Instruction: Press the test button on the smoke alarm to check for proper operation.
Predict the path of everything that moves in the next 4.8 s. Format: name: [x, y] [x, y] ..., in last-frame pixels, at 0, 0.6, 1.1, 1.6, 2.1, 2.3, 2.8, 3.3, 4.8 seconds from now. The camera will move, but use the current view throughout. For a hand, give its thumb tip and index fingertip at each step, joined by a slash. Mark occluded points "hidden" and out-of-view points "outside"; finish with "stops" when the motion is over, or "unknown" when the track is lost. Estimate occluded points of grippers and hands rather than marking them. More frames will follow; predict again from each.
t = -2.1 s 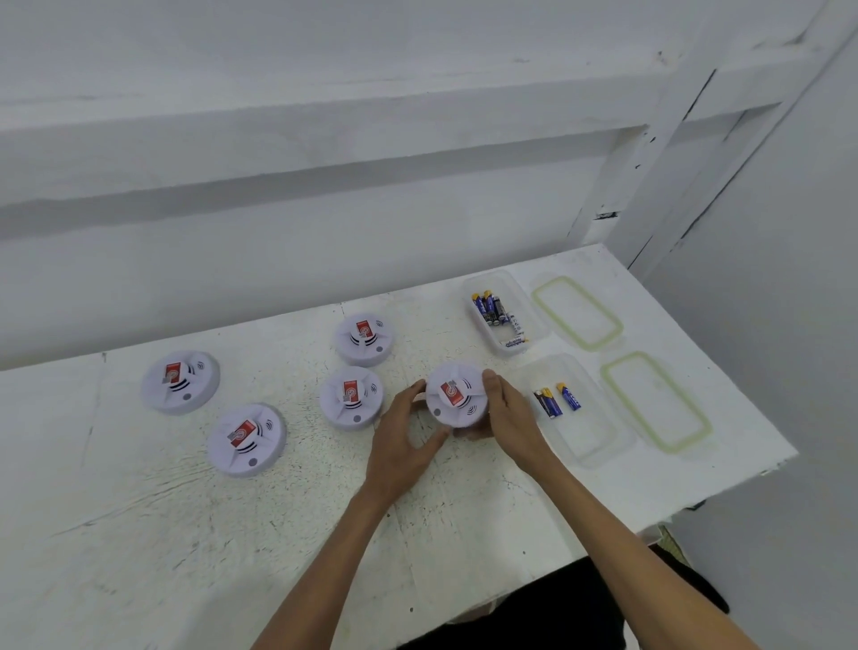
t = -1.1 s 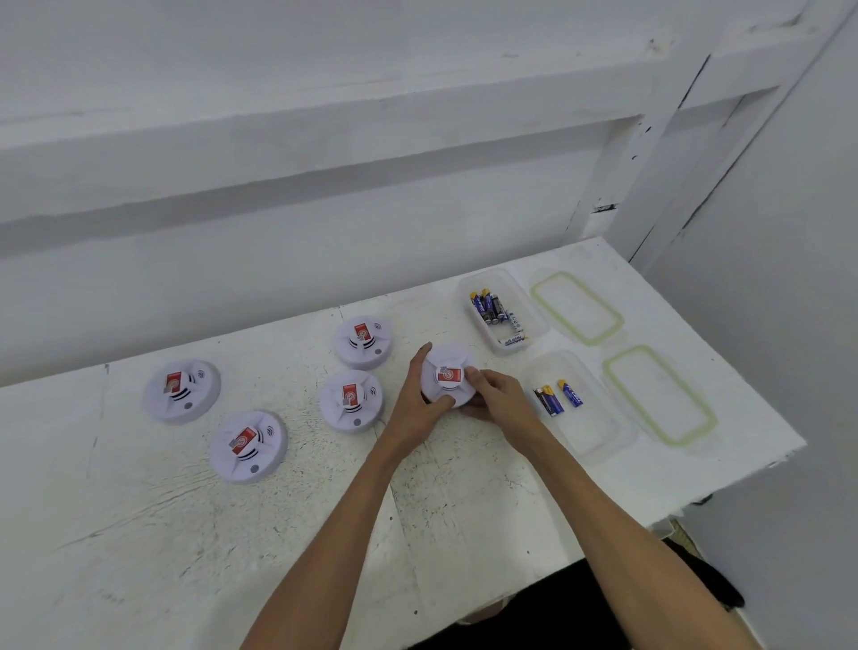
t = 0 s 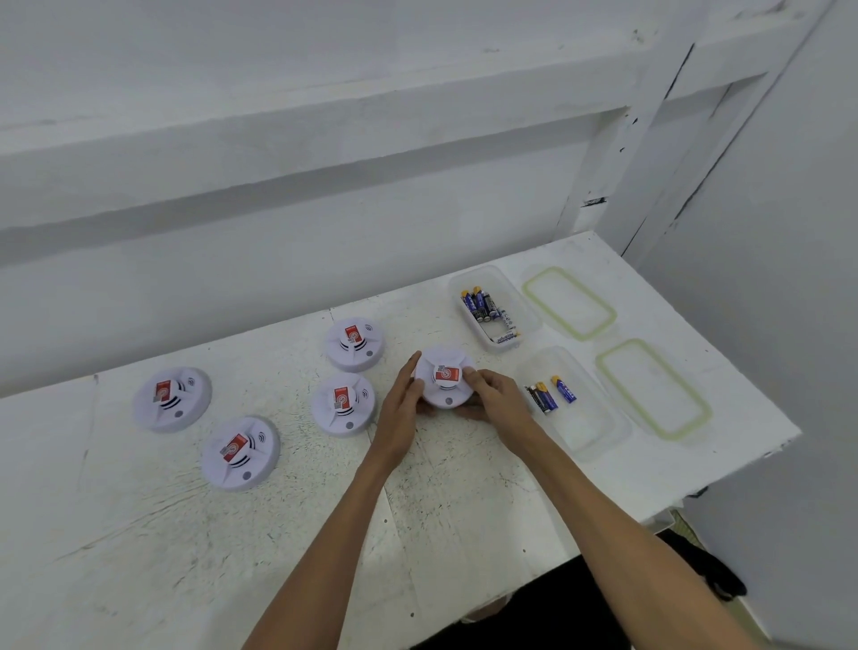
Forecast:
white smoke alarm with red label: [445, 377] [446, 378] [446, 378] [446, 378] [446, 377] [446, 378] [445, 378] [446, 377] [275, 343]
left hand: [421, 382]/[420, 355] [419, 382]/[419, 356] [419, 381]/[419, 355] [418, 381]/[419, 355] [419, 382]/[418, 356] [419, 382]/[419, 356] [418, 382]/[418, 356] [418, 382]/[419, 356] [252, 359]/[251, 338]
right hand: [464, 369]/[455, 381] [464, 371]/[455, 381] [464, 371]/[454, 380] [464, 371]/[455, 381] [465, 372]/[455, 381] [465, 371]/[455, 380] [465, 371]/[454, 381] [464, 372]/[455, 382] [303, 353]/[303, 340]

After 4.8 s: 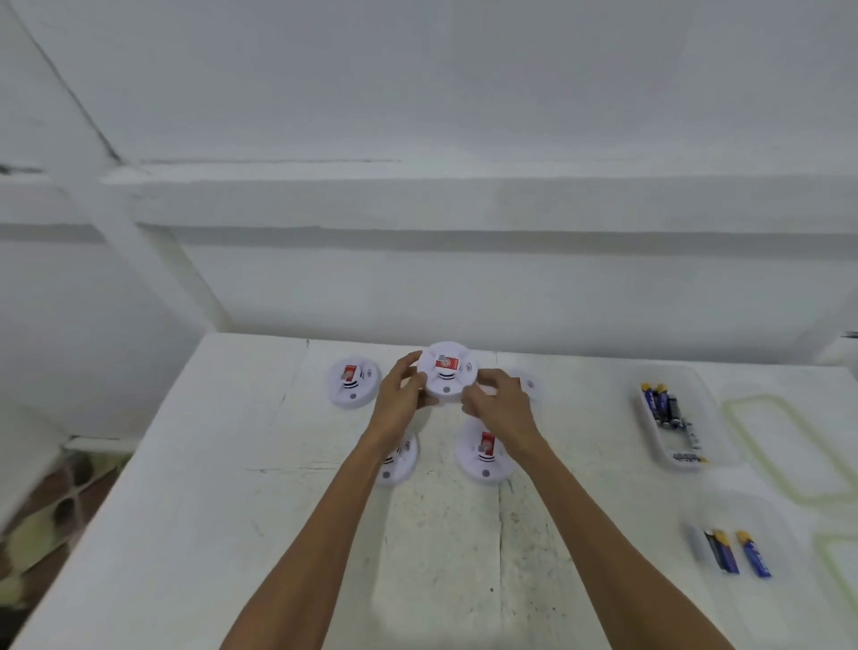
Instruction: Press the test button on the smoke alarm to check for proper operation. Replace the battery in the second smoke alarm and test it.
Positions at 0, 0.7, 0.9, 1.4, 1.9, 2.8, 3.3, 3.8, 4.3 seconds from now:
white smoke alarm with red label: [446, 369] [433, 382] stops
white smoke alarm with red label: [517, 387] [517, 387] [517, 387] [512, 393] [548, 383] [582, 488] stops
left hand: [425, 376]/[430, 357] [413, 389]/[416, 377] [434, 385]/[435, 364] [479, 405]/[489, 398] [502, 393]/[523, 362] [592, 537]/[572, 465] [601, 534]/[554, 432] [596, 535]/[556, 440] [604, 539]/[563, 432]
right hand: [469, 388]/[471, 376] [469, 391]/[464, 385] [506, 386]/[495, 377] [528, 412]/[542, 390] [556, 406]/[574, 383] [624, 477]/[631, 481] [571, 500]/[605, 460] [574, 508]/[599, 474] [568, 495]/[599, 469]

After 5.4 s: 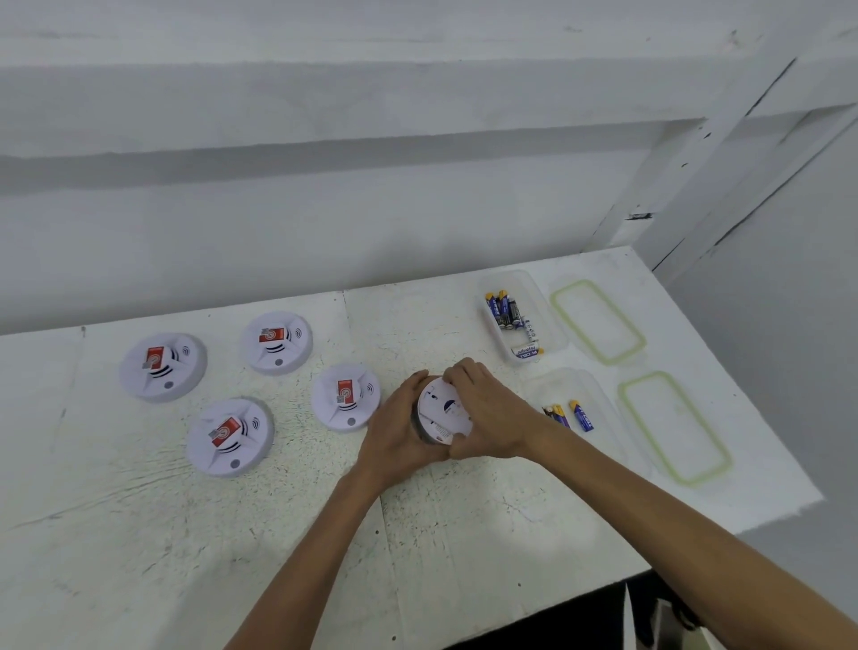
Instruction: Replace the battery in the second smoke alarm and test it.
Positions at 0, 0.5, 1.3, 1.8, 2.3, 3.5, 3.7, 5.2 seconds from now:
white smoke alarm with red label: [444, 410] [444, 412] [441, 423] [445, 428] [445, 416] stops
white plastic mounting plate: [445, 409] [447, 410] [445, 421] [474, 385] [490, 385] hidden hidden hidden
blue and yellow AA battery: hidden hidden hidden [432, 410] [441, 396] hidden hidden [480, 382]
blue and yellow AA battery: hidden hidden hidden [438, 418] [441, 406] [451, 403] hidden [456, 407]
left hand: [458, 435]/[422, 377] [468, 448]/[427, 358] [461, 462]/[433, 383] [461, 470]/[436, 392] [467, 459]/[424, 382] [458, 441]/[424, 378] [454, 438]/[421, 376] [456, 444]/[428, 381]
right hand: [441, 445]/[443, 381] [442, 428]/[457, 382] [432, 447]/[458, 405] [463, 400]/[477, 379] [485, 408]/[505, 365] [456, 376]/[466, 380] [448, 382]/[459, 384] [473, 375]/[477, 371]

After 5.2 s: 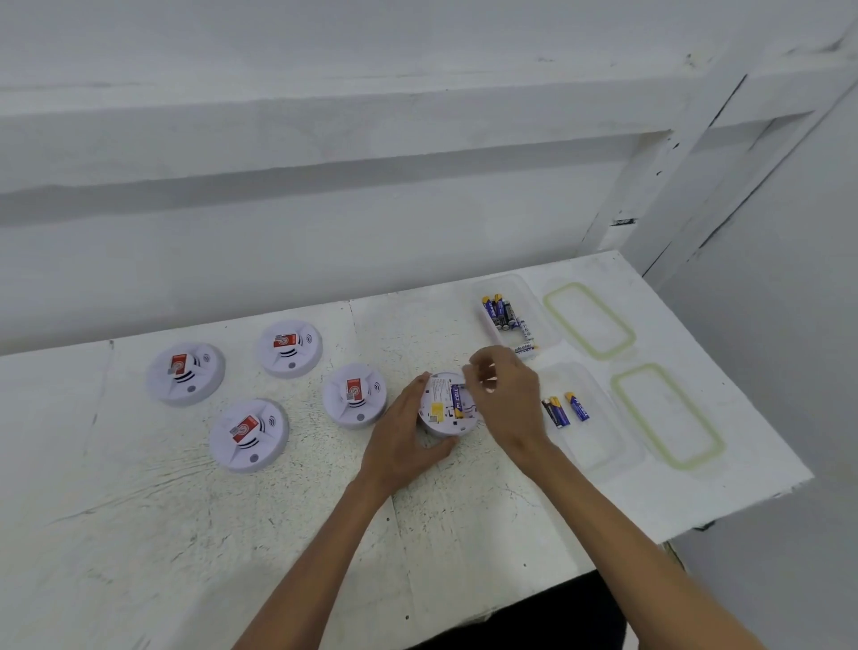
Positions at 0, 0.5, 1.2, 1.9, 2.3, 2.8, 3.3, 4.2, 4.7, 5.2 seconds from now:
blue and yellow AA battery: [477, 371] [577, 393] [571, 400] [565, 408] [565, 408] [565, 408] [565, 408] [565, 408] hidden hidden
blue and yellow AA battery: [457, 401] [460, 404] [461, 404] [458, 409] [447, 396] [448, 394] [448, 396] [462, 375] [562, 392] hidden
right hand: [471, 368]/[474, 363] [570, 388]/[565, 384] [566, 390]/[552, 384] [465, 429]/[456, 383] [449, 429]/[465, 393] [437, 417]/[452, 374] [435, 413]/[452, 376] [454, 370]/[462, 369] [560, 393]/[556, 388] [561, 375]/[556, 376]

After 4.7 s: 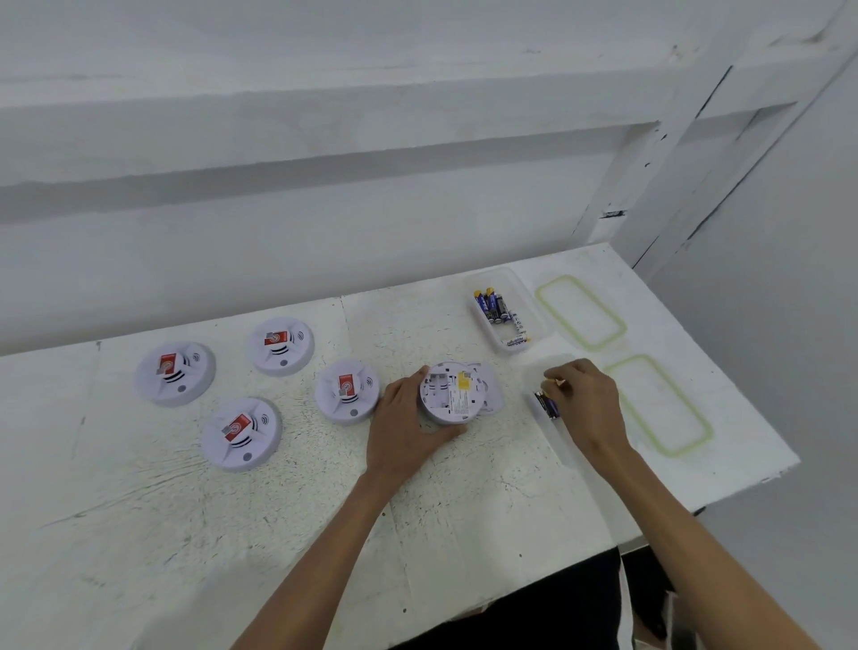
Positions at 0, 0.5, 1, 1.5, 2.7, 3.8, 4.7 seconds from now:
blue and yellow AA battery: hidden hidden hidden [482, 302] [446, 370] [441, 386] [441, 384]
right hand: [552, 384]/[548, 380] [554, 367]/[549, 368] [511, 310]/[497, 292] [485, 301]/[477, 290] [438, 371]/[440, 363] [504, 293]/[501, 285] [494, 299]/[494, 282]

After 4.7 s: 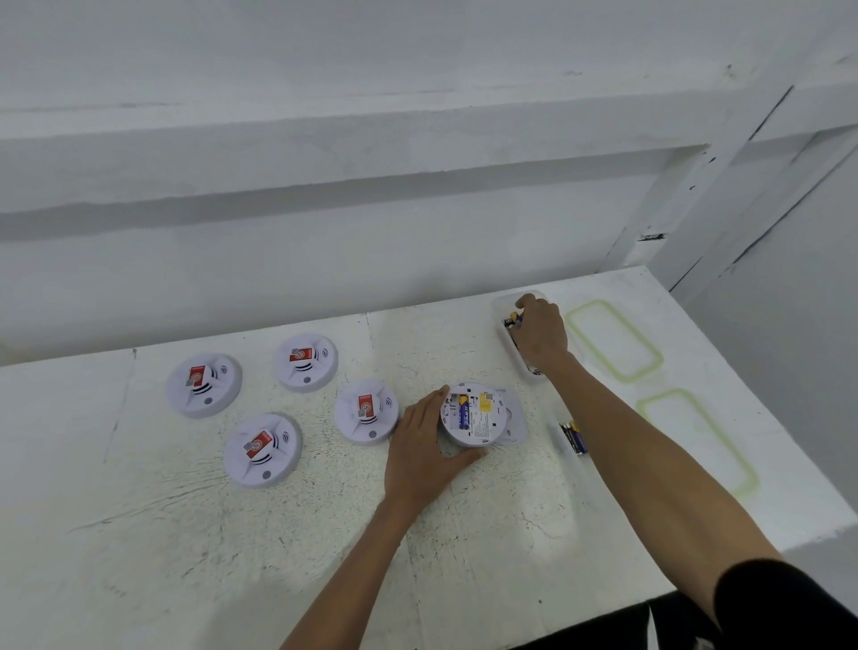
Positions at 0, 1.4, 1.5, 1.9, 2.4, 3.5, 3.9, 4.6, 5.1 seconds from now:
white smoke alarm with red label: [473, 414] [463, 403] [464, 404] [457, 403] [456, 400] [454, 405] [456, 404] [453, 400] [449, 401]
white plastic mounting plate: [513, 420] [513, 420] [513, 420] [513, 420] [513, 420] hidden hidden [499, 413] [495, 425]
blue and yellow AA battery: [464, 411] [460, 393] [458, 394] [462, 394] [465, 398] [464, 405] [466, 404] [460, 402] [457, 403]
blue and yellow AA battery: hidden [545, 329] [545, 328] [547, 325] [518, 331] [476, 399] [476, 404] [469, 407] [465, 408]
left hand: [488, 447]/[446, 391] [475, 441]/[417, 384] [499, 438]/[422, 382] [480, 431]/[418, 380] [487, 434]/[424, 379] [480, 427]/[423, 390] [483, 421]/[429, 390] [486, 430]/[425, 386] [472, 427]/[419, 389]
right hand: [522, 323]/[523, 305] [540, 334]/[538, 324] [540, 335]/[539, 324] [538, 332]/[537, 319] [508, 343]/[511, 327] [472, 391]/[478, 397] [485, 400]/[483, 387] [490, 426]/[508, 402] [476, 429]/[505, 428]

